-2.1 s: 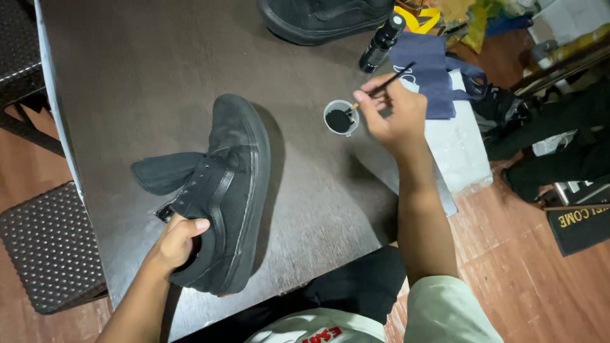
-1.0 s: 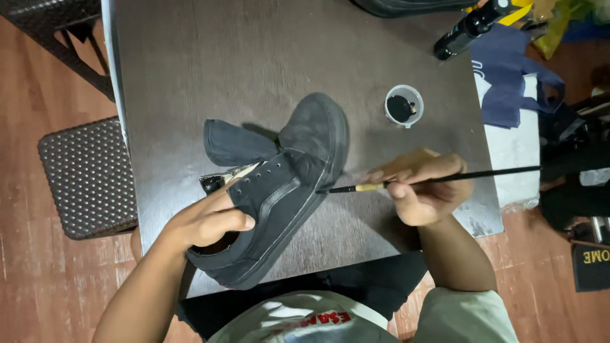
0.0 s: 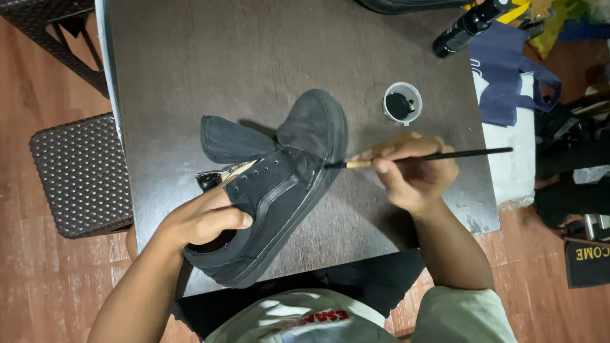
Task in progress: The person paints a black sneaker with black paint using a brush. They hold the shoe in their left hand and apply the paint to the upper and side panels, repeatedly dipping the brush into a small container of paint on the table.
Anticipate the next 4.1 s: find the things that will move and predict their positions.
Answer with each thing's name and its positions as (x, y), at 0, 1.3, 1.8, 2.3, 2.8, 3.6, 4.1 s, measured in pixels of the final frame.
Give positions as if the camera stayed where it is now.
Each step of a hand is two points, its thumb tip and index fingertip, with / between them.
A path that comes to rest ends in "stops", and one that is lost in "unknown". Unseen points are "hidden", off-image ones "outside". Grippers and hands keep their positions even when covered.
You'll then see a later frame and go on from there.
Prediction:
black-handled paintbrush: (419, 157) (424, 186) (395, 204) (412, 192) (393, 202) (400, 178) (411, 172)
left hand: (246, 212)/(270, 196) (250, 212)/(272, 199) (250, 214)/(271, 199) (249, 212)/(270, 202) (250, 212)/(267, 205) (247, 214)/(263, 208) (248, 209)/(269, 203)
right hand: (374, 163)/(386, 157) (370, 186)/(384, 197) (342, 202)/(352, 200) (361, 192)/(368, 203) (342, 200)/(351, 206) (357, 174)/(363, 175) (369, 161)/(380, 163)

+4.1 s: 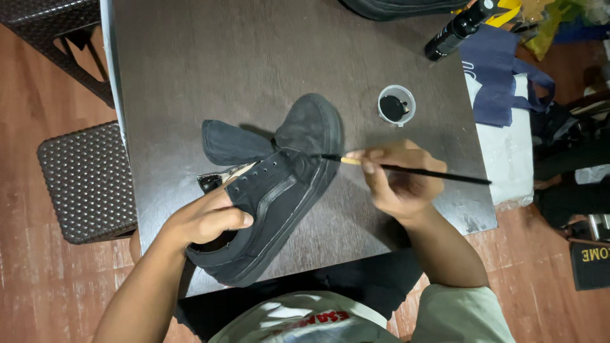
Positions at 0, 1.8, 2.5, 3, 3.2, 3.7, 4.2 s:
black-handled paintbrush: (402, 169) (381, 202) (330, 270) (353, 241) (351, 229) (335, 250) (346, 284)
left hand: (247, 209)/(268, 203) (248, 217)/(263, 211) (249, 218)/(241, 212) (248, 218)/(246, 209) (249, 216)/(251, 206) (251, 218)/(259, 207) (250, 221)/(255, 226)
right hand: (362, 159)/(373, 161) (341, 191)/(349, 197) (308, 247)/(314, 252) (314, 239)/(321, 232) (320, 235)/(329, 224) (312, 253)/(310, 240) (303, 280)/(315, 276)

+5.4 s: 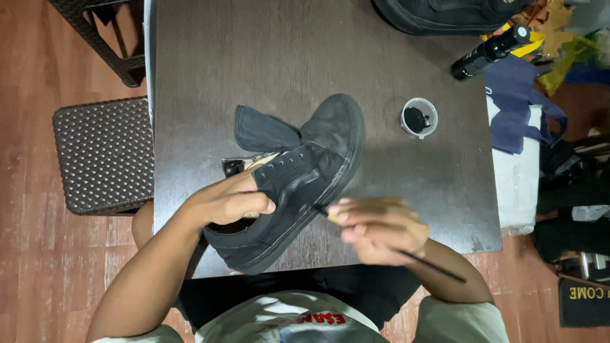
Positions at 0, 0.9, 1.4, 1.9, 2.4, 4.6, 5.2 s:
black-handled paintbrush: (388, 244) (354, 247) (353, 269) (351, 280) (401, 221) (355, 273) (339, 262)
left hand: (263, 208)/(266, 211) (273, 204)/(260, 198) (272, 204)/(261, 196) (271, 206)/(260, 198) (267, 208)/(269, 212) (270, 206)/(257, 197) (269, 207)/(258, 204)
right hand: (343, 234)/(346, 236) (330, 255)/(329, 234) (325, 259)/(320, 238) (317, 264)/(318, 249) (352, 216)/(361, 220) (321, 265)/(316, 242) (319, 254)/(318, 254)

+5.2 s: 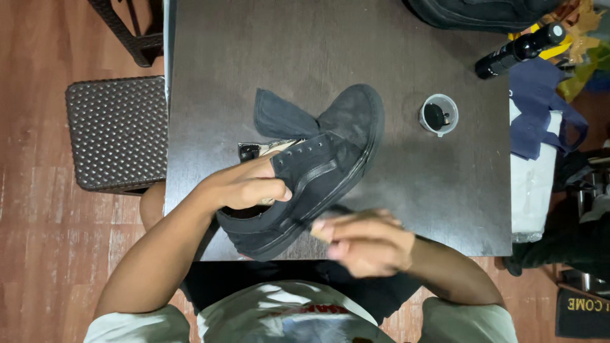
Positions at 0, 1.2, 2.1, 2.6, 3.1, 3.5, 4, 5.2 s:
black laceless sneaker: (310, 174) (199, 71) (162, 73) (246, 117) (246, 117) (261, 136) (294, 148) (326, 163)
black-handled paintbrush: (353, 255) (554, 115) (554, 113) (536, 112) (508, 103) (522, 106) (531, 100) (417, 201)
left hand: (283, 196)/(271, 192) (123, 132)/(188, 56) (89, 178)/(135, 146) (177, 175)/(214, 140) (201, 142)/(195, 143) (218, 143)/(210, 149) (257, 153)/(254, 156) (306, 174)/(294, 183)
right hand: (333, 247)/(332, 247) (541, 94)/(545, 101) (538, 92)/(543, 105) (508, 108)/(517, 105) (481, 109)/(488, 104) (489, 106)/(500, 103) (508, 101)/(513, 98) (372, 210)/(397, 202)

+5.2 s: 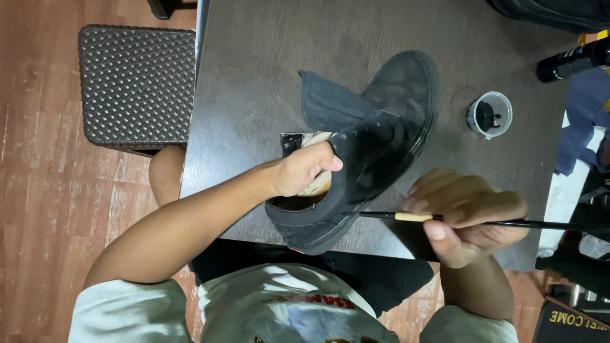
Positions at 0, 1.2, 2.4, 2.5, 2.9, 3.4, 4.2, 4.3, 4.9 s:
black laceless sneaker: (360, 154) (359, 154) (352, 154) (351, 154) (354, 155) (362, 158) (346, 152) (334, 149) (330, 148)
black-handled paintbrush: (486, 221) (480, 204) (486, 217) (485, 225) (485, 222) (471, 209) outside outside (585, 95)
left hand: (336, 163)/(321, 171) (327, 166)/(322, 174) (317, 160)/(322, 171) (317, 159)/(322, 170) (325, 160)/(335, 167) (322, 121)/(369, 141) (289, 119)/(332, 124) (277, 129)/(300, 122) (271, 126)/(299, 103)
right hand: (426, 221)/(460, 218) (415, 204)/(437, 200) (410, 215)/(424, 222) (412, 217)/(430, 219) (410, 221)/(426, 222) (410, 215)/(425, 211) (584, 102)/(598, 105) (588, 101)/(594, 101) (550, 101)/(554, 99)

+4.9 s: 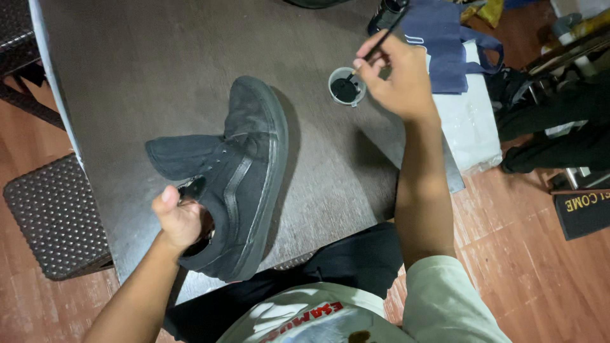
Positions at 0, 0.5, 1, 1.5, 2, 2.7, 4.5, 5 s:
black laceless sneaker: (238, 181) (254, 176) (231, 183) (230, 183) (231, 182) (231, 182) (242, 182) (243, 183)
black-handled paintbrush: (377, 46) (416, 85) (336, 212) (333, 210) (327, 199) (326, 193) (337, 214) (333, 211)
left hand: (171, 192)/(192, 159) (213, 165)/(227, 215) (203, 176)/(209, 228) (201, 179)/(209, 230) (202, 178)/(207, 229) (199, 177)/(211, 230) (202, 180)/(250, 206) (209, 179)/(265, 163)
right hand: (361, 61)/(361, 59) (385, 90)/(408, 73) (299, 229)/(305, 222) (286, 233)/(294, 224) (288, 225)/(292, 212) (282, 215)/(290, 206) (287, 229)/(288, 226) (281, 228)/(292, 230)

